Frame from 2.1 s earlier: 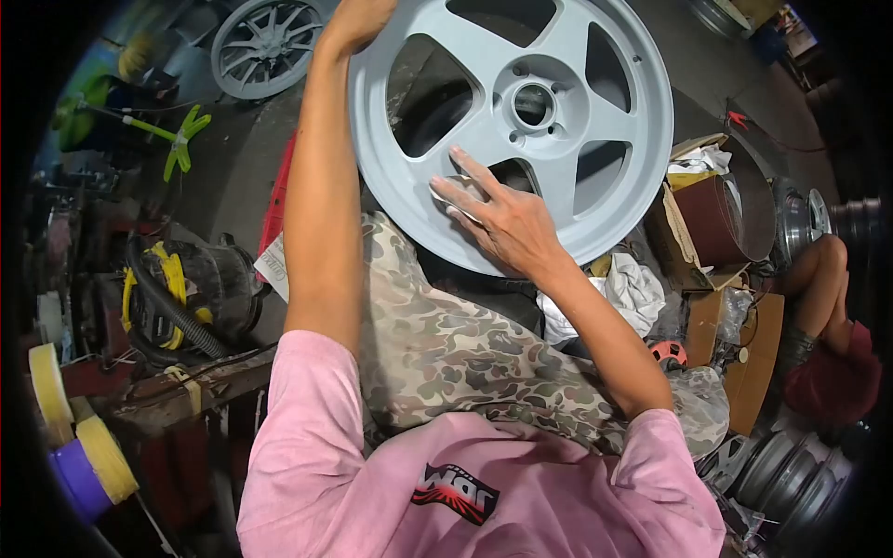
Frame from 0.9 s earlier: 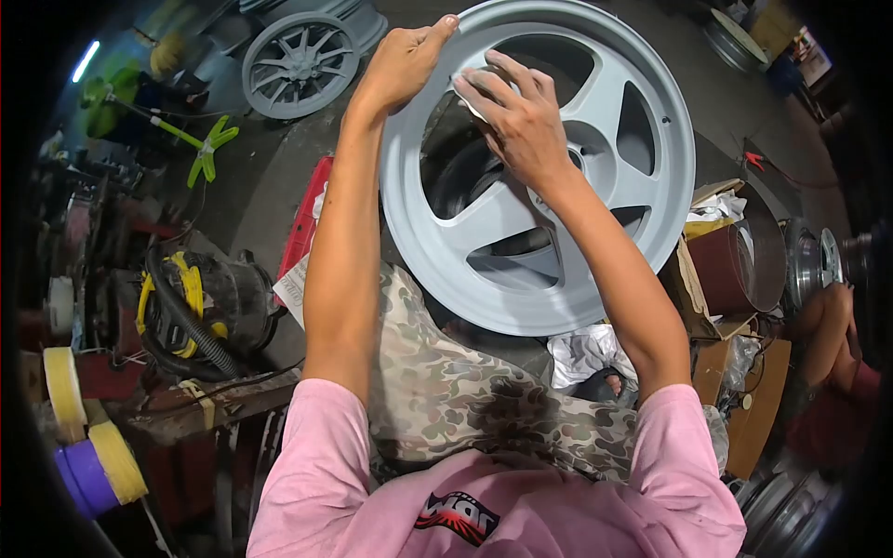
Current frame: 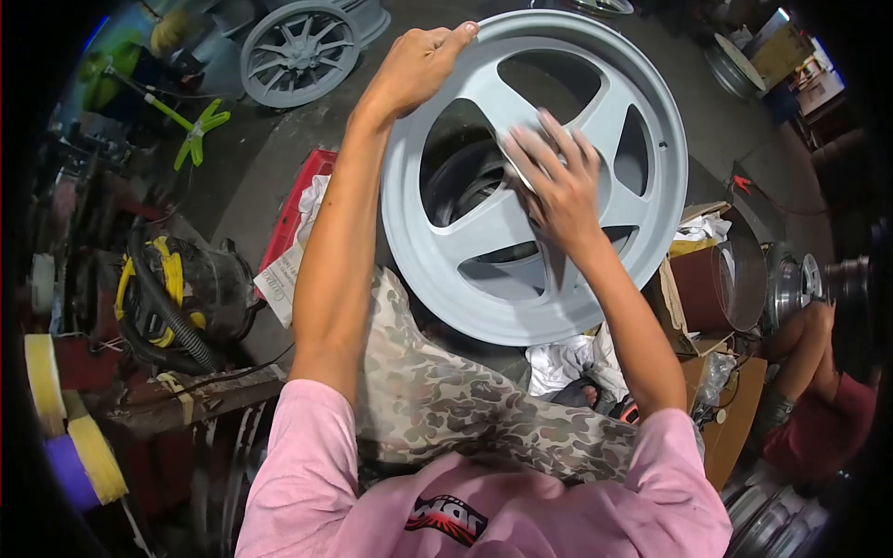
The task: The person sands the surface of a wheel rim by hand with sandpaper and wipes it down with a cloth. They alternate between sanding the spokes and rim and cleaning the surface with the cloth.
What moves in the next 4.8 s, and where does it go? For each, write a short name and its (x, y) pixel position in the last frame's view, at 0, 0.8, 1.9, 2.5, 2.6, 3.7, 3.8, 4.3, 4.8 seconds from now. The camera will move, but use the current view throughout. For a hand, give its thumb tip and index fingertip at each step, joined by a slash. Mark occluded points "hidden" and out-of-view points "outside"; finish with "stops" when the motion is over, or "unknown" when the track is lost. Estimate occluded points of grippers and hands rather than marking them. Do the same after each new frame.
small white sandpaper pad: (519, 158) (564, 143) (476, 123) (530, 159) (506, 128) (561, 150) (521, 115) (596, 141) (597, 145)
right hand: (513, 171)/(500, 139) (555, 166)/(551, 131) (500, 128)/(467, 108) (542, 173)/(514, 144) (524, 148)/(492, 115) (568, 174)/(555, 138) (529, 150)/(515, 110) (605, 167)/(596, 126) (607, 173)/(597, 126)

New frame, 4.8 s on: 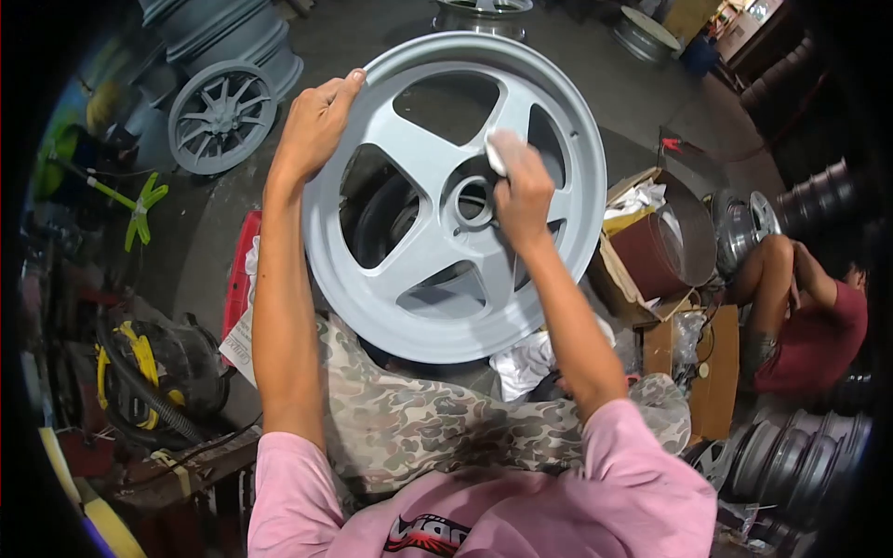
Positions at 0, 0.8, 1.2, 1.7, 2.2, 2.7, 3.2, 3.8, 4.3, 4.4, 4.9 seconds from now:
small white sandpaper pad: (500, 152) (465, 177) (475, 170) (499, 168) (559, 216) (534, 213) (507, 249) (498, 289) (451, 272) (469, 276) (478, 272)
right hand: (515, 176)/(495, 135) (481, 207)/(458, 167) (489, 200)/(469, 164) (511, 196)/(494, 157) (559, 237)/(558, 209) (536, 227)/(534, 193) (514, 272)/(503, 239) (506, 310)/(493, 277) (470, 297)/(445, 265) (484, 298)/(462, 269) (483, 291)/(462, 260)

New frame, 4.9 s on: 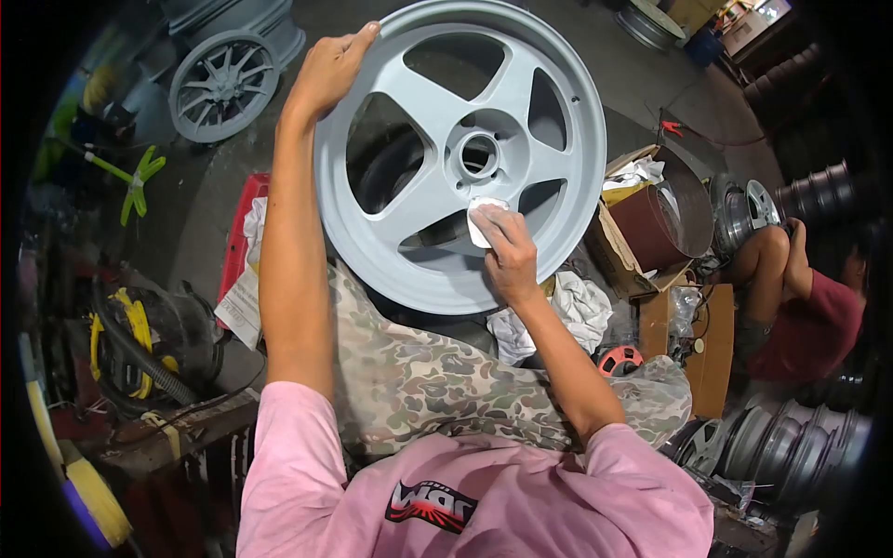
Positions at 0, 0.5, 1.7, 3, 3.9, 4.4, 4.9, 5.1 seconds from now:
small white sandpaper pad: (486, 222) (532, 171) (503, 159) (531, 244) (526, 241) (507, 210) (466, 201) (502, 213)
left hand: (372, 24)/(363, 48) (374, 30)/(362, 58) (379, 33)/(373, 47) (369, 35)/(355, 49) (355, 41)/(345, 53) (341, 48)/(334, 71) stops
right hand: (489, 242)/(471, 208) (536, 197)/(525, 163) (493, 166)/(487, 164) (534, 243)/(525, 238) (536, 228)/(522, 225) (502, 215)/(503, 193) (460, 213)/(461, 186) (495, 222)/(493, 198)

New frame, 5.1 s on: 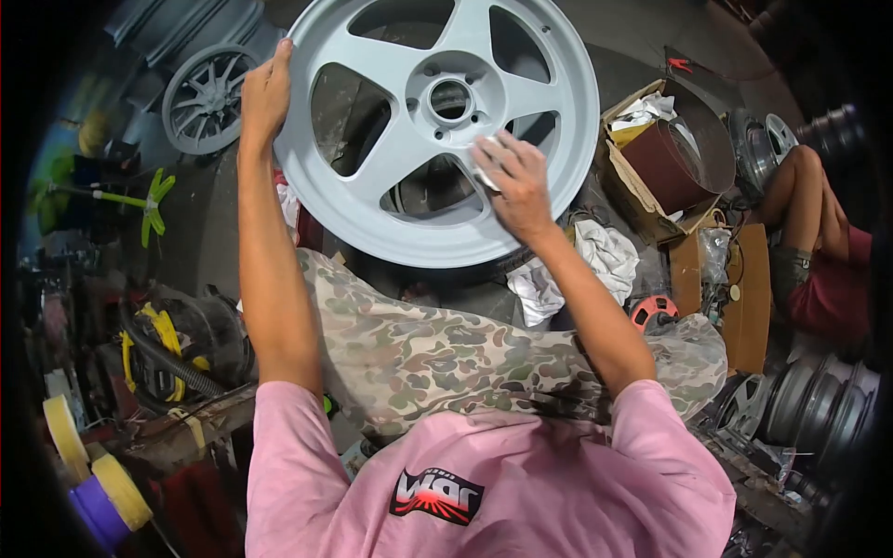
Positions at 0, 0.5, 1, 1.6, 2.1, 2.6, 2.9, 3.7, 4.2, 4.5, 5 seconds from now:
light grey five-spoke wheel rim: (442, 106) (436, 102) (455, 112) (482, 131) (497, 129) (466, 124) (471, 124) (438, 121) stops
small white sandpaper pad: (487, 165) (530, 155) (604, 179) (650, 138) (666, 174) (650, 147) (587, 116) (576, 70) (465, 25) (361, 84) (397, 50)
left hand: (286, 43)/(288, 67) (280, 42)/(282, 59) (320, 55)/(304, 67) (344, 114)/(336, 125) (359, 92)/(348, 102) (336, 73)/(319, 70) (374, 82)/(369, 63) (465, 296)/(455, 281) (452, 296)/(448, 283) (460, 289)/(456, 281) (480, 274)/(459, 258)
right hand: (482, 175)/(473, 150) (523, 158)/(517, 132) (602, 164)/(598, 178) (639, 124)/(642, 133) (667, 168)/(650, 167) (651, 138)/(652, 129) (593, 122)/(593, 122) (581, 79)/(580, 70) (465, 33)/(461, 24) (371, 86)/(356, 84) (405, 54)/(396, 49)

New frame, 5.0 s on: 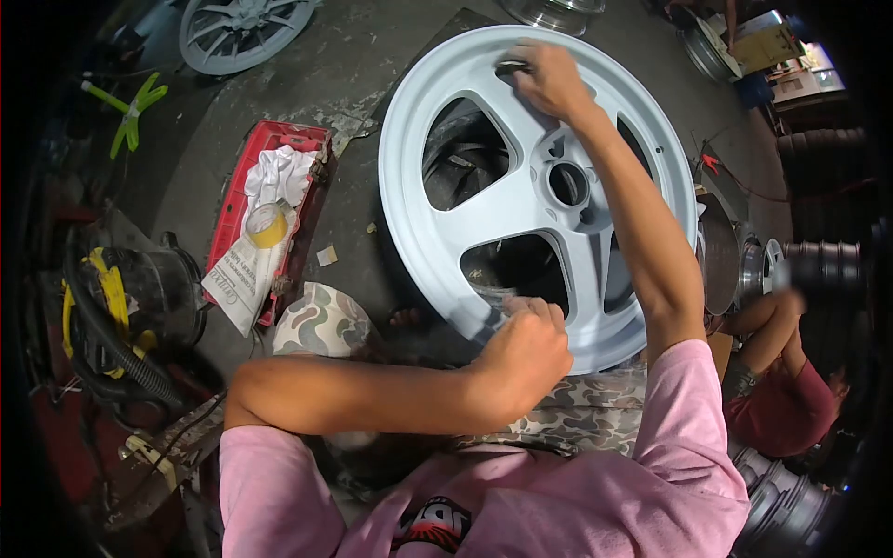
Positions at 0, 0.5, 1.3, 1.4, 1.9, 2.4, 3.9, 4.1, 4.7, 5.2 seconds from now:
small white sandpaper pad: (513, 64) (564, 66) (639, 264) (632, 267) (634, 310) (621, 318) (475, 207) (463, 199) (507, 229) (478, 80)
left hand: (539, 363)/(524, 342) (540, 378)/(508, 351) (535, 375)/(504, 337) (529, 374)/(513, 323) (510, 375)/(482, 317) (503, 373)/(479, 315) (434, 104)/(407, 76) (430, 97)/(407, 79) (465, 87)/(460, 49) (462, 104)/(463, 68)
right hand: (520, 74)/(511, 62) (567, 73)/(563, 65) (635, 267)/(644, 267) (627, 274)/(630, 267) (642, 321)/(625, 309) (618, 330)/(611, 320) (472, 256)/(460, 226) (452, 252)/(438, 225) (508, 249)/(499, 214) (470, 89)/(473, 79)

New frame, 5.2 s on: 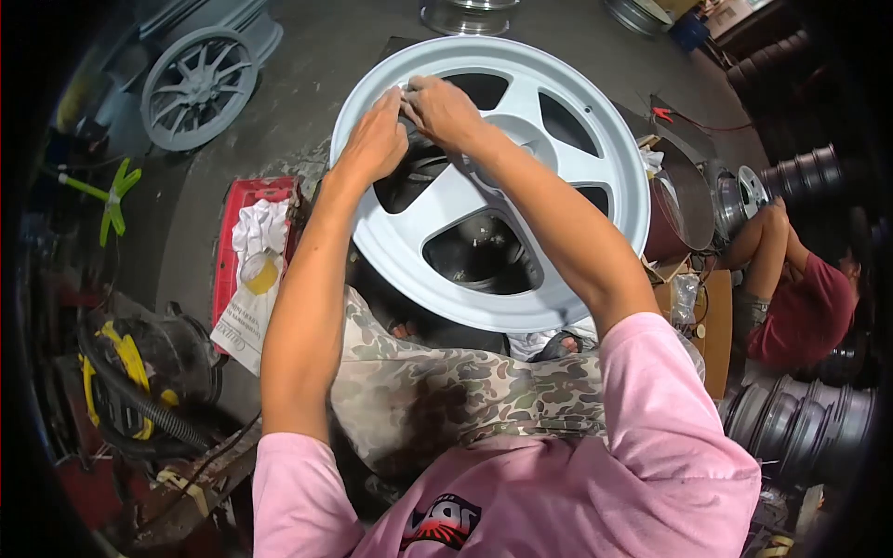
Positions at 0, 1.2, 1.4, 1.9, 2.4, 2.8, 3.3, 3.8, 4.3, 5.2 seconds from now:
light grey five-spoke wheel rim: (497, 173) (497, 173) (495, 175) (498, 177) (494, 182) (493, 179) (497, 178) (498, 173) (505, 174) (516, 176)
small white sandpaper pad: (409, 98) (425, 84) (500, 60) (617, 194) (614, 232) (599, 263) (600, 265) (569, 263) (567, 227) (606, 341)
left hand: (398, 122)/(393, 91) (456, 232)/(437, 211) (476, 229)/(444, 201) (488, 205)/(469, 179) (529, 305)/(487, 300) (547, 345)/(488, 326) (501, 343)/(494, 320) (506, 342)/(480, 302) (538, 311)/(503, 282) (582, 173)/(554, 172)
right hand: (404, 107)/(405, 98) (436, 92)/(420, 84) (505, 69)/(492, 61) (613, 190)/(620, 196) (614, 242)/(612, 239) (599, 271)/(597, 263) (602, 277)/(597, 269) (569, 277)/(559, 255) (567, 246)/(560, 222) (596, 341)/(598, 327)

